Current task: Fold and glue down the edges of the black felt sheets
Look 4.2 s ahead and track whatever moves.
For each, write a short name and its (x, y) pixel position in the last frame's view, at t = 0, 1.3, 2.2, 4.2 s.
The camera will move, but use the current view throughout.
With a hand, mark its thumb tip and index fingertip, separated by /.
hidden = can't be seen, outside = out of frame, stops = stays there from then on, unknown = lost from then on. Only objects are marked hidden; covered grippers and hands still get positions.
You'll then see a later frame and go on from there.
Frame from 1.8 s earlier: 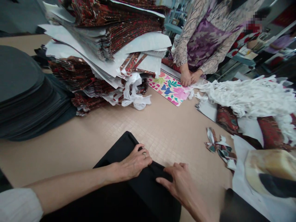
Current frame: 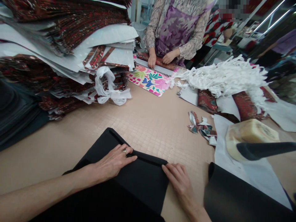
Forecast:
black felt sheet: (118, 184) (114, 174) (112, 181) hidden
left hand: (122, 159)/(138, 158) (150, 181)/(162, 164) (117, 158)/(125, 145) (102, 143)/(103, 147)
right hand: (171, 177)/(162, 166) (179, 178)/(171, 165) (174, 180)/(170, 167) (121, 165)/(121, 157)

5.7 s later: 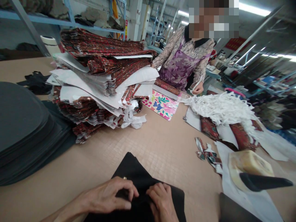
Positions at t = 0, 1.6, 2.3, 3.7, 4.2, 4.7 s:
black felt sheet: (136, 204) (139, 210) (128, 192) (125, 180) (125, 183) (131, 193)
left hand: (129, 201)/(133, 200) (155, 197)/(157, 198) (130, 172)/(134, 165) (130, 157)/(131, 161) (132, 156)/(131, 162) (130, 155)/(129, 159)
right hand: (149, 201)/(144, 197) (179, 214)/(173, 216) (144, 184)/(143, 174) (134, 161)/(130, 157) (135, 164)/(132, 157) (152, 183)/(151, 181)

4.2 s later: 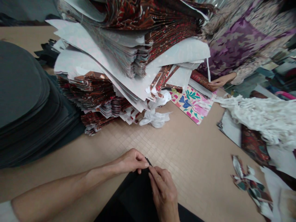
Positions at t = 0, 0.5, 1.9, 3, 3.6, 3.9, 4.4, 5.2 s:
black felt sheet: (138, 204) (143, 216) outside outside outside outside outside outside
left hand: (149, 165)/(147, 172) (146, 161)/(144, 164) (141, 178)/(154, 174) (154, 202)/(170, 199) (158, 203)/(171, 201) (160, 211)/(174, 208) (161, 214)/(178, 208) (166, 215)/(180, 211)
right hand: (153, 178)/(150, 167) (171, 208)/(170, 204) (179, 217)/(172, 207) (182, 216)/(172, 209) (181, 215)/(171, 207) (186, 219)/(181, 208) outside/(182, 212) outside

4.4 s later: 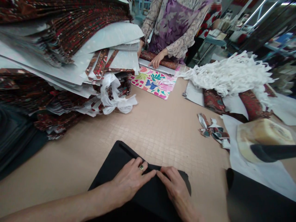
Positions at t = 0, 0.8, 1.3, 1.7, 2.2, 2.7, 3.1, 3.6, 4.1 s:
black felt sheet: (132, 194) (138, 193) (138, 190) (138, 190) (138, 190) (136, 191) (135, 195) (128, 202) hidden
left hand: (139, 181)/(153, 171) (144, 180)/(157, 172) (165, 188)/(175, 175) (168, 186)/(180, 176) (170, 188)/(183, 176) (167, 186)/(177, 175) (127, 166)/(138, 157) (114, 153)/(117, 155) unknown
right hand: (164, 178)/(156, 172) (187, 185)/(177, 176) (195, 186)/(186, 176) (198, 189)/(187, 178) (199, 190)/(190, 176) (196, 191)/(187, 176) (196, 192)/(185, 177) (178, 190)/(177, 189) (136, 189)/(135, 180)

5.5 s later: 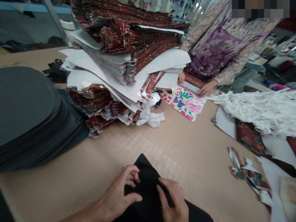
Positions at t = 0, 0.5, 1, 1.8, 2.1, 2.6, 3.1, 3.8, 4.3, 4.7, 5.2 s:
black felt sheet: (146, 204) (147, 217) (151, 221) (139, 196) (138, 195) (137, 194) (143, 207) (147, 217) (146, 218) (147, 221) outside
left hand: (135, 195)/(140, 176) (137, 206)/(149, 209) (140, 197)/(154, 197) (146, 160)/(145, 163) (146, 160)/(145, 164) (147, 157)/(145, 164) (144, 158)/(144, 162) (142, 166)/(152, 163) (138, 171)/(156, 170) (148, 181)/(160, 174) (146, 172)/(157, 168)
right hand: (159, 187)/(158, 181) (159, 215)/(156, 193) unknown

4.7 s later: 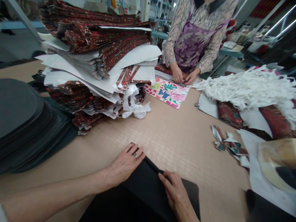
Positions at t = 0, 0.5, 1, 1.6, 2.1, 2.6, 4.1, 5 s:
black felt sheet: (137, 197) (138, 200) (148, 201) (148, 199) (148, 198) (147, 195) (156, 191) (163, 193)
left hand: (137, 165)/(147, 157) (133, 158)/(144, 152) (149, 179)/(162, 176) (148, 184)/(164, 175) (171, 193)/(183, 185) (176, 194)/(189, 185) (199, 195)/(207, 195) (212, 197)/(207, 202)
right hand: (166, 183)/(158, 175) (166, 181)/(158, 175) (181, 186)/(173, 181) (209, 201)/(197, 189) (208, 201)/(197, 189) (212, 203)/(201, 190) (215, 203)/(214, 187) (223, 204)/(212, 196)

